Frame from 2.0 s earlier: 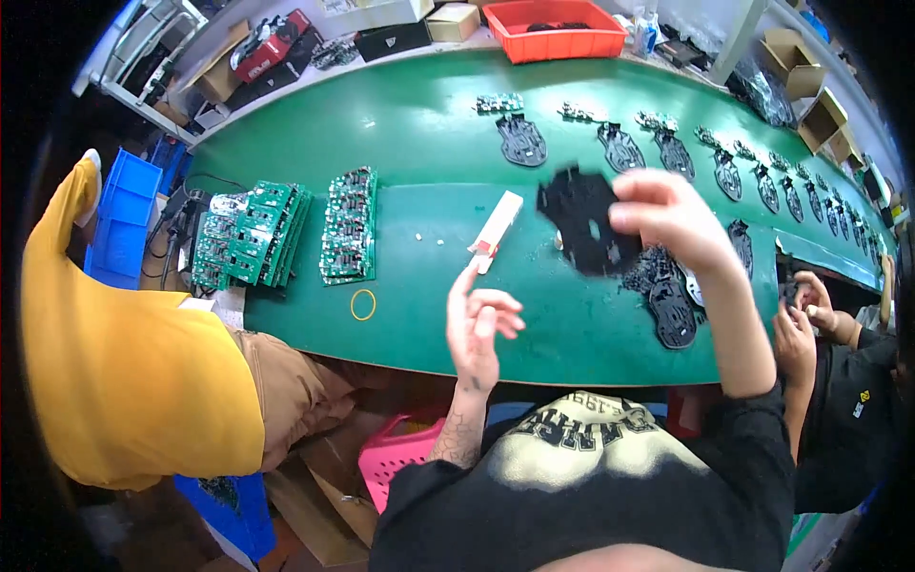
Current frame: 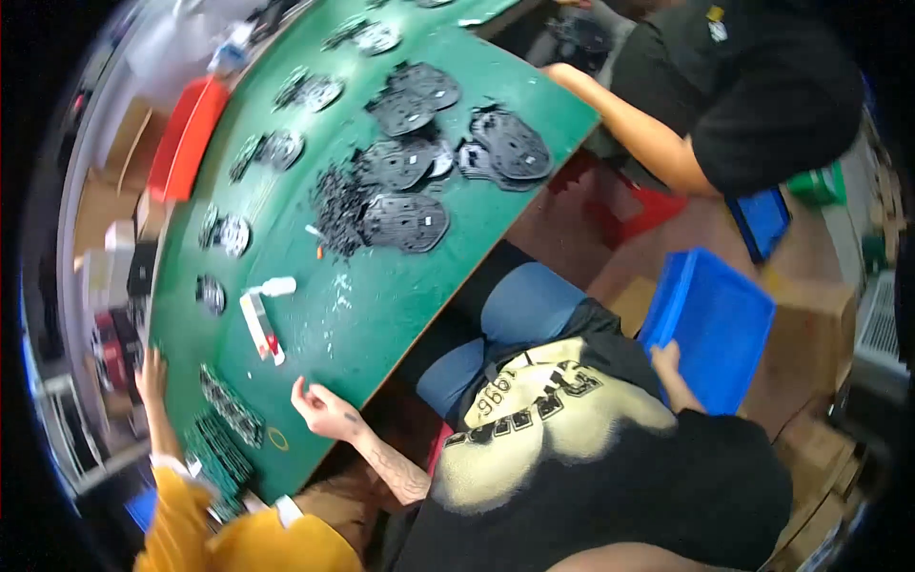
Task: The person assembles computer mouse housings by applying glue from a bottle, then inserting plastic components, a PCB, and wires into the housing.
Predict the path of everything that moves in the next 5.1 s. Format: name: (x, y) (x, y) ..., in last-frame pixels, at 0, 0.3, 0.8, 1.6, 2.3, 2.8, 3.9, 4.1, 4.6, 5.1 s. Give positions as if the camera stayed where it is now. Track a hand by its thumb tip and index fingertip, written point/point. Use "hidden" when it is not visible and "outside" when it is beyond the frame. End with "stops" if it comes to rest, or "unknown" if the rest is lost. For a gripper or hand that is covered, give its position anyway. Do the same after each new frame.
small white glue bottle: (277, 286) (277, 286) (277, 286) (302, 274) (402, 295) (398, 297) (524, 161) (532, 153) (505, 185) (449, 241)
blue plastic bin: (711, 332) (700, 296) hidden hidden hidden hidden hidden hidden hidden hidden
black mouse base shell: (405, 223) (405, 223) (408, 228) (360, 334) (362, 328) (363, 325) (336, 341) stops
black mouse base shell: (396, 163) (396, 163) (396, 163) (396, 163) (396, 163) (396, 163) (396, 163) (399, 160) (356, 196) (397, 327)
left hand: (307, 394)/(298, 387) (314, 402)/(303, 395) (390, 231)/(359, 229) (342, 328)/(321, 319) unknown
right hand: (651, 341)/(654, 338) (640, 317)/(654, 323) (401, 193)/(388, 175) (309, 288)/(293, 269) (389, 297)/(397, 292) (384, 302)/(397, 297) (530, 123)/(534, 166) (539, 118)/(540, 158) (508, 142)/(508, 185) (454, 203)/(453, 230)

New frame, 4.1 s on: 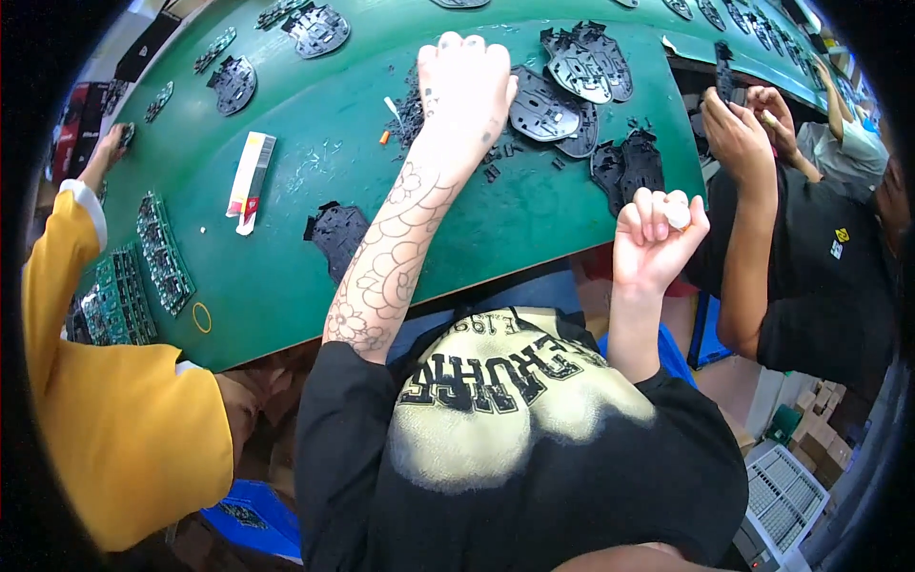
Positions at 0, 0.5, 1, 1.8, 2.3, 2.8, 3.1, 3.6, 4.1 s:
small white glue bottle: (676, 216) (653, 231) (556, 231) (502, 272) (502, 269) (505, 271) (550, 249) (633, 250) (710, 244)
black mouse base shell: (540, 107) (490, 110) (425, 266) (426, 251) (427, 251) (385, 254) (360, 257) (352, 191) (352, 191)
left hand: (513, 78)/(488, 65) (470, 71)/(458, 52) (439, 190)/(435, 184) (425, 247)/(415, 214) (424, 246)/(415, 211) unknown
right hand: (699, 195)/(678, 225) (679, 199)/(654, 231) (595, 202)/(570, 221) (485, 255)/(499, 260) (485, 256)/(501, 259) (491, 253)/(500, 259) (575, 217)/(564, 237) (661, 219)/(638, 240) (736, 235)/(717, 257)

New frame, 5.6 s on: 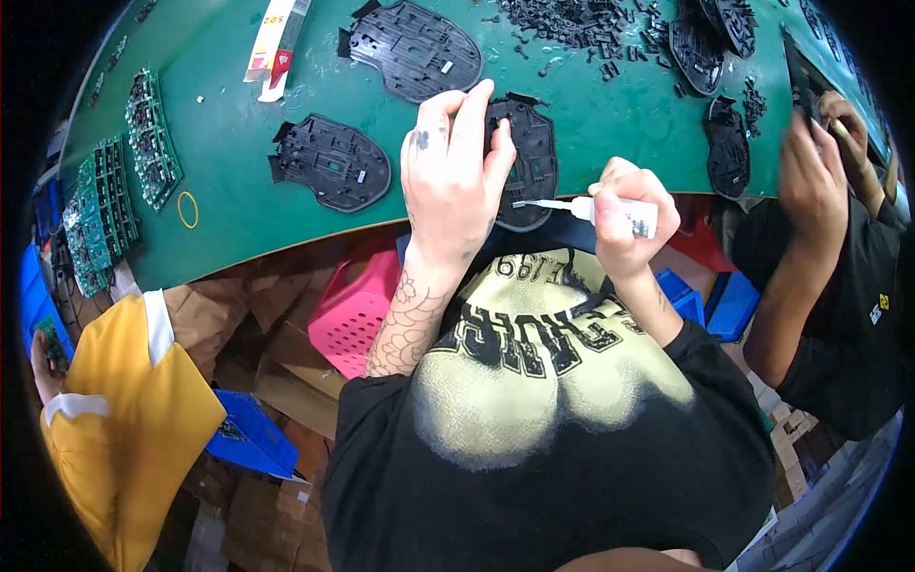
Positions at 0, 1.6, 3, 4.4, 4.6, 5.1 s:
small white glue bottle: (616, 214) (715, 177) (690, 184) (751, 190) (747, 186) (742, 135)
black mouse base shell: (520, 162) (426, 142) (426, 142) (374, 123) (359, 87) (377, 70)
black mouse base shell: hidden (654, 65) (632, 92) (369, 36) (369, 36) (360, 75)
left hand: (501, 128)/(486, 87) (607, 177)/(632, 133) (587, 198)/(614, 163) (391, 42)/(350, 30) (372, 24)/(331, 20) (371, 10)/(337, 8)
right hand: (590, 192)/(605, 197) (740, 168)/(725, 173) (679, 159)/(688, 169) (784, 191)/(758, 190) (782, 186)/(756, 188) (773, 135)/(746, 148)

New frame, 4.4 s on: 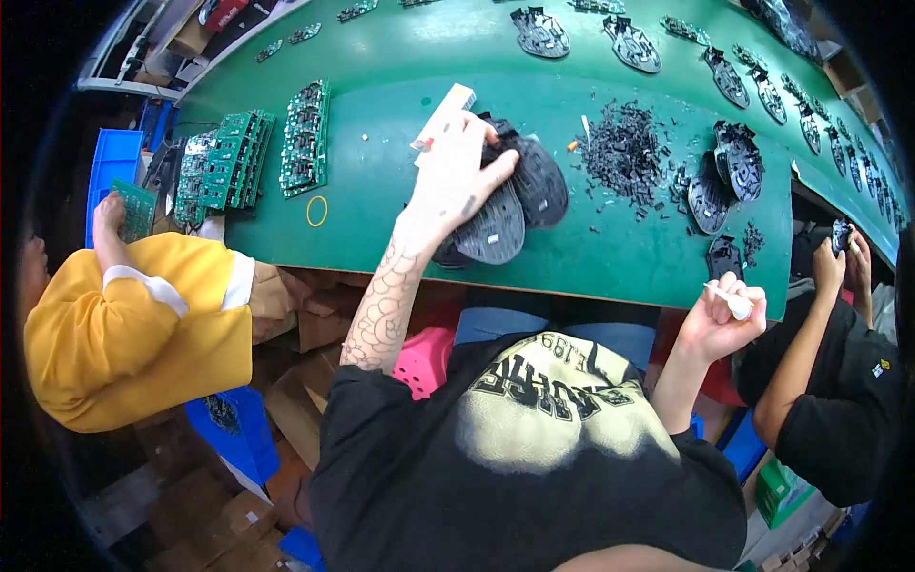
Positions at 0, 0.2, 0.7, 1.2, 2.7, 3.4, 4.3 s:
small white glue bottle: (735, 303) (732, 300) (733, 262) (701, 221) (694, 201) (714, 275) (745, 303)
black mouse base shell: (486, 214) (482, 186) (495, 178) (353, 486) hidden hidden hidden
black mouse base shell: (533, 177) (533, 177) (509, 184) (352, 550) hidden hidden hidden
left hand: (513, 163)/(488, 144) (502, 145)/(477, 131) (503, 134)/(480, 122) (291, 469)/(278, 456) (525, 497)/(548, 491) (378, 459)/(405, 396) (708, 462)/(730, 451)
right hand: (762, 301)/(740, 302) (761, 297)/(739, 301) (756, 258)/(736, 272) (723, 208)/(710, 240) (719, 191)/(705, 221) (739, 259)/(726, 284) (772, 294)/(752, 298)

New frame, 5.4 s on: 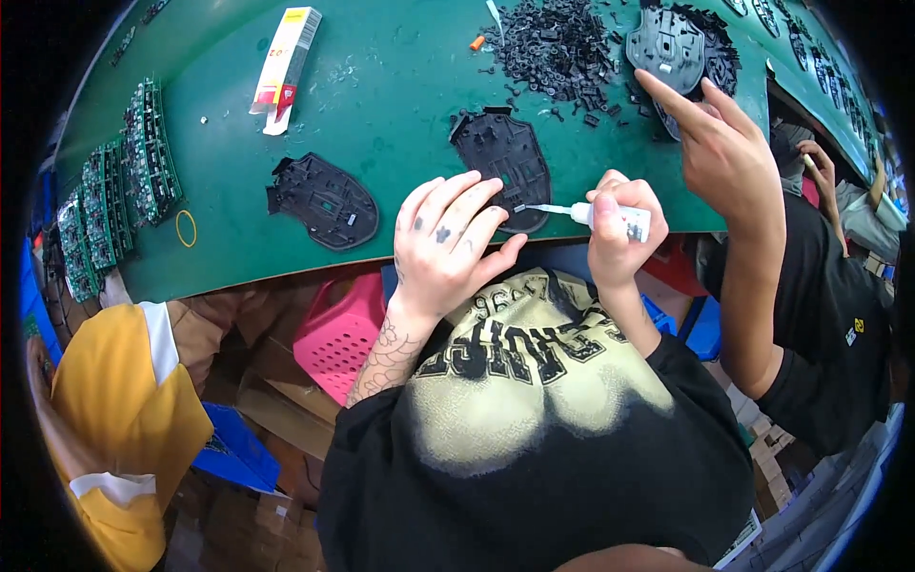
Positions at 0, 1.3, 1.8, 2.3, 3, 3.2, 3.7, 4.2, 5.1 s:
small white glue bottle: (610, 219) (653, 215) (723, 211) (728, 217) (647, 206) (666, 205) (641, 199) (597, 218) (596, 218)
black mouse base shell: (505, 167) (514, 191) (389, 41) (407, 33) stops
black mouse base shell: (666, 47) (666, 47) (666, 47) (621, 41) (457, 203) (488, 168) (479, 192) (493, 188) hidden
left hand: (511, 231)/(498, 216) (504, 249)/(508, 236) (367, 93)/(376, 79) (633, 13)/outside (454, 169)/(437, 135) (484, 135)/(464, 102) (477, 157)/(464, 120) (488, 152)/(469, 119) unknown
right hand: (592, 194)/(602, 204) (665, 189)/(651, 203) (751, 196)/(726, 208) (755, 205)/(732, 222) (678, 181)/(655, 195) (699, 182)/(672, 193) (650, 176)/(637, 186) (570, 193)/(584, 207) (567, 193)/(583, 208)

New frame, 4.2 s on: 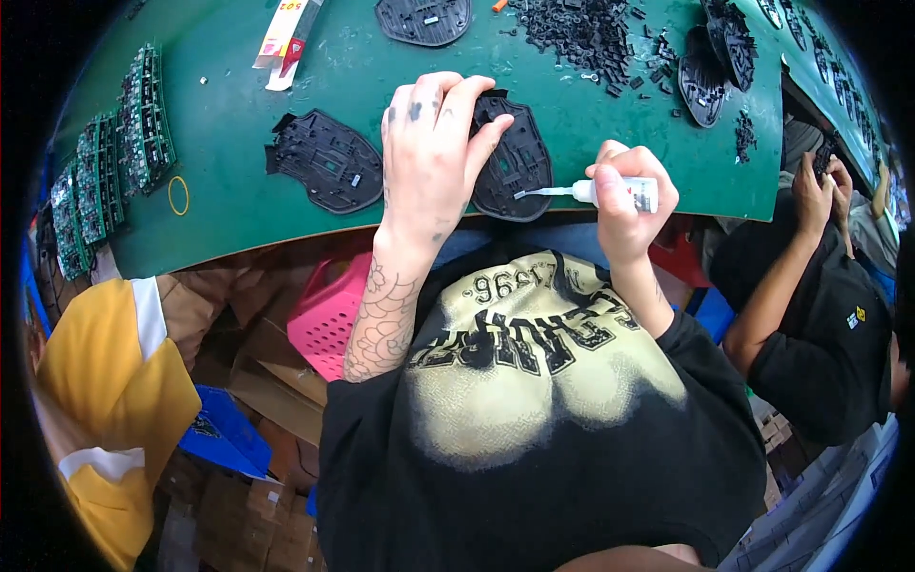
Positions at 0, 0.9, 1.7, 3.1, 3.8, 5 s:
small white glue bottle: (616, 193) (615, 193) (740, 207) (654, 204) (640, 199) (741, 213)
black mouse base shell: (508, 157) hidden (441, 137) (423, 133) stops
black mouse base shell: (702, 80) (702, 80) (702, 80) (536, 139) (534, 142) (454, 133)
right hand: (589, 166)/(603, 182) (586, 166)/(601, 183) (768, 199)/(741, 205) (654, 176)/(646, 194) (626, 166)/(632, 186) (771, 213)/(748, 215)

